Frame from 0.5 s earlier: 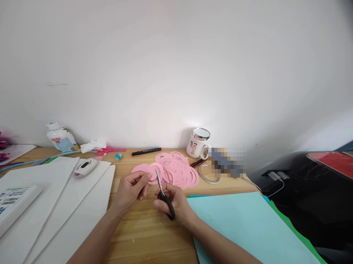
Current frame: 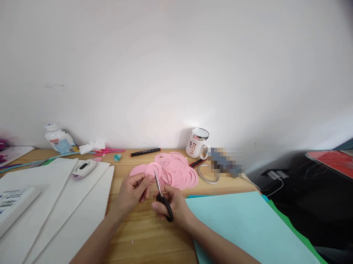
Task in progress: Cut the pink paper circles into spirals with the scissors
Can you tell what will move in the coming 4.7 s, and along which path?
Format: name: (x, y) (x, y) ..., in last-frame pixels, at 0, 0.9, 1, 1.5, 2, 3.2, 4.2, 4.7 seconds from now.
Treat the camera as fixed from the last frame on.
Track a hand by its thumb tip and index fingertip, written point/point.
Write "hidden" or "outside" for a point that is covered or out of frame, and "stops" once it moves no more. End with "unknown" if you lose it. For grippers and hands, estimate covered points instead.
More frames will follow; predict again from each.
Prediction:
black-handled scissors: (162, 198) (164, 198) (164, 198) (164, 196) (164, 197) (182, 181) (191, 168) (186, 171)
pink paper spiral: (155, 173) (159, 175) (159, 175) (158, 175) (157, 174) (164, 184) (177, 189) (167, 175)
left hand: (152, 178)/(149, 190) (158, 180)/(158, 195) (158, 180)/(158, 195) (154, 179)/(150, 197) (150, 176)/(144, 193) (151, 177)/(147, 188) (172, 201)/(176, 198) (148, 174)/(153, 163)
right hand: (150, 208)/(157, 198) (153, 210)/(159, 193) (153, 211)/(159, 194) (153, 206)/(157, 193) (153, 202)/(157, 196) (172, 176)/(175, 177) (182, 165)/(186, 163) (176, 171)/(181, 165)

